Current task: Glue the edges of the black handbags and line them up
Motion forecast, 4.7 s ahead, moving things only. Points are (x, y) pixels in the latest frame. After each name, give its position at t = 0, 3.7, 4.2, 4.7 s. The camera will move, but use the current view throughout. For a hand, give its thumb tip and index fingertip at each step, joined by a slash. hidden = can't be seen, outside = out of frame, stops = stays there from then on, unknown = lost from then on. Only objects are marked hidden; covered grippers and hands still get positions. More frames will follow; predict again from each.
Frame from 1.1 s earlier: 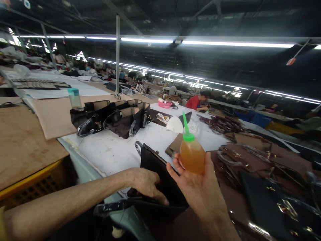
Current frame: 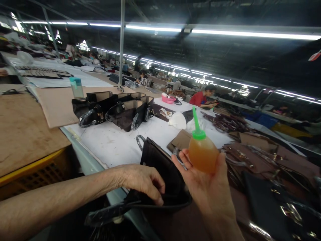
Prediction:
black handbag: (158, 184) (134, 203) (133, 204) (131, 212)
glue bottle with green nozzle: (203, 153) (225, 201) hidden hidden
left hand: (162, 205)/(158, 201) (154, 176)/(151, 178) stops
right hand: (223, 152)/(201, 147) (236, 212)/(235, 185) unknown

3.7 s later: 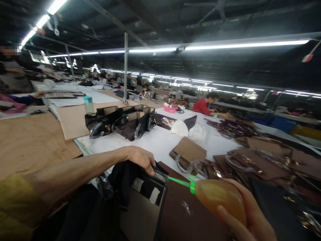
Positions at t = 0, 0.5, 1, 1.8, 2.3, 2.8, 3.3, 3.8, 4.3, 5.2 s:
black handbag: (138, 201) (137, 203) (135, 209) (138, 207) (137, 209) (139, 208) (138, 206) (138, 206) (138, 208) (137, 203)
glue bottle with green nozzle: (219, 198) hidden hidden (215, 205) (215, 207) (214, 203) (210, 205) (210, 205) (212, 207) (204, 232)

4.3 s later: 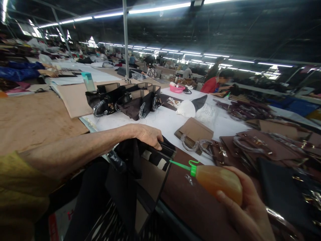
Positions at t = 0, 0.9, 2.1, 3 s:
black handbag: (141, 179) (141, 175) (152, 146) (146, 159)
glue bottle with green nozzle: (218, 182) (206, 201) (206, 181) (195, 169)
left hand: (159, 149)/(158, 151) (159, 150)/(157, 151) (165, 127)/(165, 128) (162, 150)/(164, 148)
right hand: (218, 186)/(225, 169) (206, 210)/(212, 185) (212, 183)/(210, 172) (195, 172)/(200, 162)

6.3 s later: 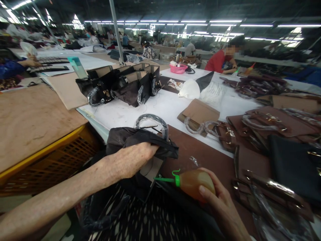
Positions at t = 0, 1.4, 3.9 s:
black handbag: (138, 164) (136, 167) (177, 136)
glue bottle with green nozzle: (196, 183) (194, 201) outside
left hand: (145, 157)/(160, 149) (147, 157)/(159, 149) (188, 165)/(188, 170)
right hand: (200, 185)/(199, 171) (200, 197)/(193, 187) outside

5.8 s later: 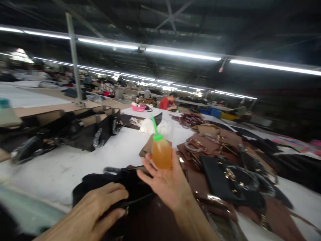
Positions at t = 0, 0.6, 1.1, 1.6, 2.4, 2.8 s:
black handbag: hidden (119, 195) (127, 193) (131, 193) outside outside
glue bottle with green nozzle: (161, 153) (155, 147) (154, 150) (170, 147) (179, 183) (173, 184)
right hand: (173, 150)/(157, 153) (165, 143)/(150, 145) (163, 143)/(149, 145) (177, 143)/(167, 144) (179, 189)/(183, 167) (172, 191)/(177, 170)

